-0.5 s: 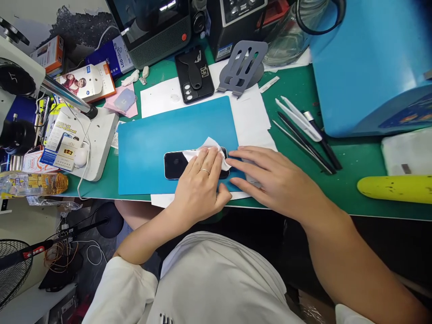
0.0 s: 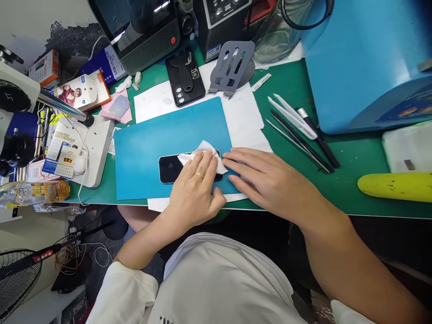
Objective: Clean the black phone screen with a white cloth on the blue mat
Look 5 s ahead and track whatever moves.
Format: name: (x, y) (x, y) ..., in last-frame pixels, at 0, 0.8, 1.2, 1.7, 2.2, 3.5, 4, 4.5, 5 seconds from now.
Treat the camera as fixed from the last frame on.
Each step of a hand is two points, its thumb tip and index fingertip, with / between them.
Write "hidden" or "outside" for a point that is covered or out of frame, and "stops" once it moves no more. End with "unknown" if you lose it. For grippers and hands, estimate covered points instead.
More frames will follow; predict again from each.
white cloth: (205, 155) (165, 171) (173, 167) (213, 158) (166, 165) (211, 167) (205, 157) (161, 165) (173, 176)
left hand: (212, 187)/(218, 158) (176, 194)/(177, 170) (193, 191)/(187, 164) (237, 190)/(226, 159) (187, 188)/(178, 164) (249, 210)/(224, 170) (237, 186)/(216, 154) (177, 188)/(172, 165) (199, 206)/(186, 177)
right hand: (232, 177)/(220, 165) (230, 179)/(221, 162) (227, 178)/(218, 154) (226, 178)/(216, 154) (225, 180)/(215, 155) (233, 172)/(214, 156) (233, 173)/(215, 154) (223, 179)/(214, 158) (223, 180)/(210, 167)

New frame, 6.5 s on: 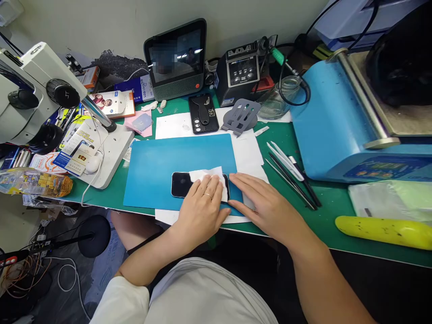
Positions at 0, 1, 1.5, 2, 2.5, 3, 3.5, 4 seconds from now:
white cloth: (209, 179) (179, 186) (186, 187) (193, 184) (211, 180) (162, 170) (156, 167) (156, 167)
left hand: (230, 207)/(221, 182) (192, 209)/(191, 187) (195, 206)/(199, 188) (205, 204)/(206, 188) (227, 206)/(221, 182) (180, 191)/(165, 167) (192, 196)/(189, 171) (191, 198)/(188, 169)
right hand: (230, 201)/(228, 174) (230, 201)/(228, 173) (229, 203)/(225, 174) (225, 198)/(218, 168) stops

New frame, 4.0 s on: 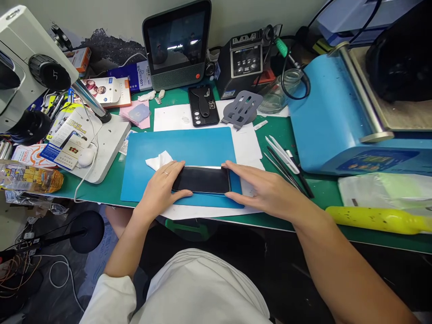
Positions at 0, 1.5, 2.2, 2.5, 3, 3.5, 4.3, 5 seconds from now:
black-screen smartphone: (201, 179) (194, 176) (194, 174) (194, 174) (196, 175) (198, 175) (201, 177) (201, 179)
left hand: (191, 191)/(187, 163) (182, 193)/(179, 168) stops

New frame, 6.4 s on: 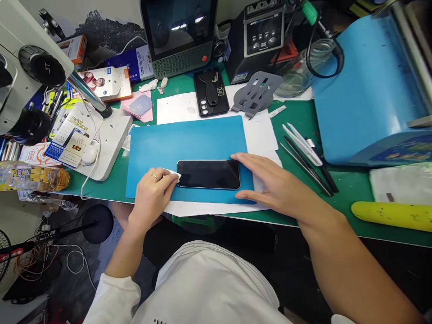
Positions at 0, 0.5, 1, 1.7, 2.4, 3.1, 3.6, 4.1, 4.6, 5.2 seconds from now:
white cloth: (173, 175) (184, 176) (192, 175) (193, 173) (211, 169) (224, 172) (220, 179) (219, 174) (221, 172) (216, 168)
left hand: (175, 178)/(177, 178) (188, 184)/(194, 178) (190, 185)/(201, 174) (194, 190)/(205, 173) (212, 187)/(222, 170) (227, 192)/(236, 172) (220, 200)/(231, 180) (219, 193)/(230, 176) (215, 190)/(229, 174) (212, 189)/(227, 173)
right hand: (234, 193)/(231, 156) (232, 194)/(232, 153) (235, 196)/(245, 149) (235, 196)/(257, 150) (235, 194)/(258, 149) (237, 196)/(256, 151) stops

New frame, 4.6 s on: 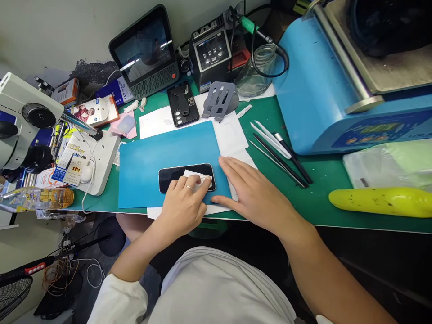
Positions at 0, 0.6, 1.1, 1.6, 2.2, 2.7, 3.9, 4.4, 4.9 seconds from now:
white cloth: (198, 177) (193, 175) (196, 178) (200, 186) (209, 175) (210, 176) (174, 183) (167, 185) (167, 184)
left hand: (194, 195)/(206, 179) (191, 194)/(204, 178) (193, 197)/(205, 179) (200, 204)/(213, 187) (202, 184)/(209, 167) (204, 189)/(208, 171) (167, 195)/(175, 179) (162, 195)/(170, 180) (163, 194)/(170, 179)

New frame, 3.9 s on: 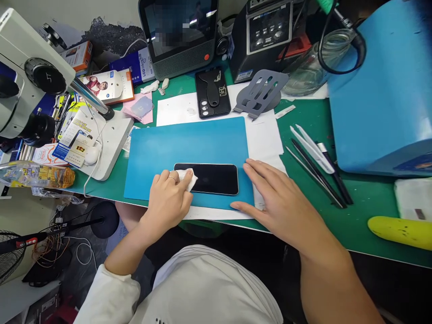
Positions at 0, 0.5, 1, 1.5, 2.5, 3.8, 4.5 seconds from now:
white cloth: (188, 178) (179, 179) (180, 178) (175, 175) (178, 180) (199, 181) (194, 183)
left hand: (179, 190)/(189, 174) (173, 189)/(183, 174) (175, 188)/(183, 173) (171, 185)/(180, 170) (174, 189)/(182, 173) (199, 194)/(203, 177) (190, 194)/(198, 177)

